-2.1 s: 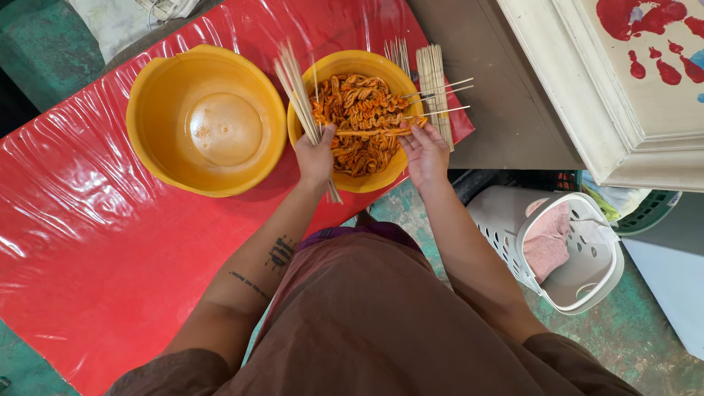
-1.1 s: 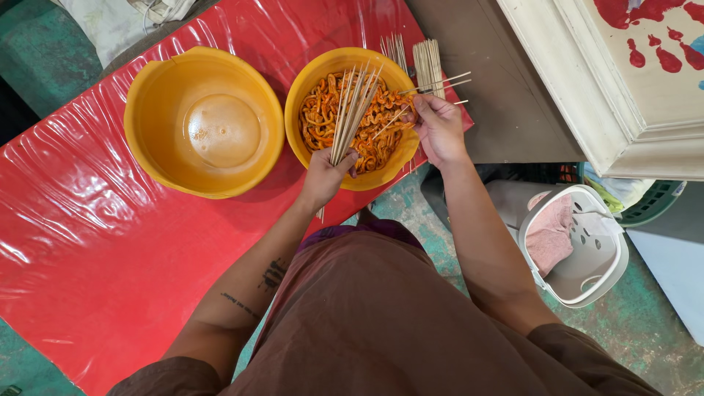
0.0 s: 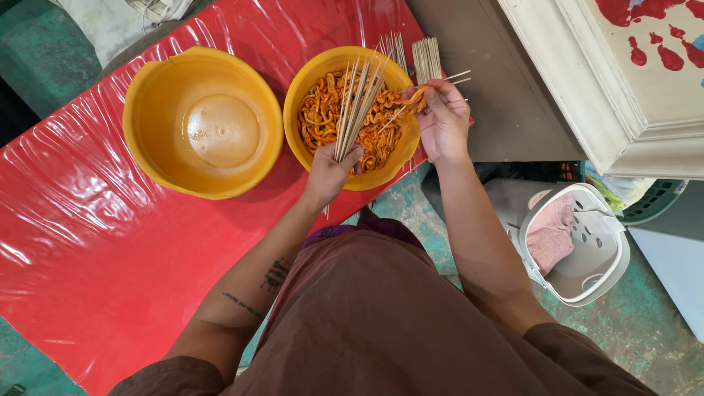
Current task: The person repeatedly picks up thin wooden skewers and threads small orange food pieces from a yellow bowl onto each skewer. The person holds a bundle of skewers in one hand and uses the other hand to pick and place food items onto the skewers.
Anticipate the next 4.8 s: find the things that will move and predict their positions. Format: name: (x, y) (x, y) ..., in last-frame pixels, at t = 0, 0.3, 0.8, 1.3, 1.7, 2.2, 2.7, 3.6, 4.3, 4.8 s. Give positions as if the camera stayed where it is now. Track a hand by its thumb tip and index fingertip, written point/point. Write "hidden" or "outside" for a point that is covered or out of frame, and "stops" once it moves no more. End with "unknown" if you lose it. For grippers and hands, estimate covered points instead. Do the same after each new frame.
right hand: (430, 93)/(431, 86) (423, 96)/(424, 88) (411, 108)/(411, 91) (412, 108)/(410, 94) (433, 85)/(439, 76) (413, 102)/(415, 84) (406, 112)/(406, 94) (416, 96)/(412, 85) (419, 94)/(421, 83) (420, 89)/(425, 80)

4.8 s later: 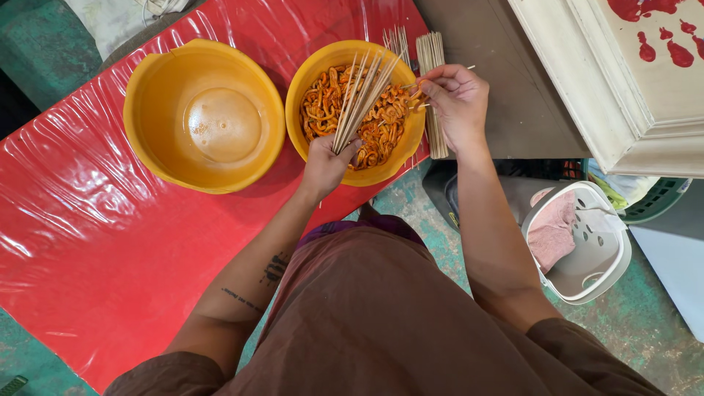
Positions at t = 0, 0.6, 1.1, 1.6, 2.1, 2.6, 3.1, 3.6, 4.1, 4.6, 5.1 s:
single wooden skewer: (388, 117) (388, 115) (391, 112) (392, 106) (387, 107) (393, 115) (393, 115) (389, 113) (388, 112) (379, 105) (386, 102)
orange food strip: (403, 105) (401, 104) (403, 97) (402, 91) (402, 90) (408, 103) (406, 105) (401, 102) (397, 101) (385, 91) (393, 88)
right hand: (424, 84)/(428, 75) (401, 112)/(402, 86) (394, 119)/(398, 89) (385, 123)/(385, 103) (432, 83)/(429, 73) (436, 79)/(442, 66) (428, 84)/(430, 81) (423, 91)/(420, 83) (426, 92)/(420, 86) (369, 125)/(371, 130) (379, 110)/(377, 112)

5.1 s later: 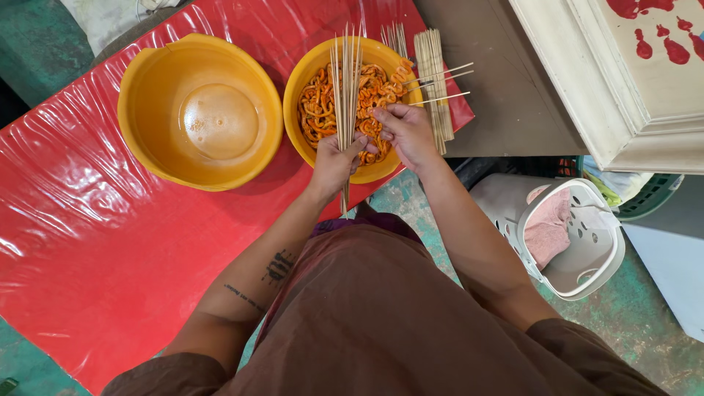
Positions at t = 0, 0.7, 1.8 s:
bundle of wooden skewers: (347, 112) (353, 116) (323, 124)
orange food strip: (393, 88) (397, 98) (372, 102)
left hand: (363, 138)/(368, 140) (368, 141)/(371, 146) (337, 143)/(340, 141)
right hand: (379, 109)/(377, 112) (411, 87)/(404, 89) (389, 92)/(386, 84)

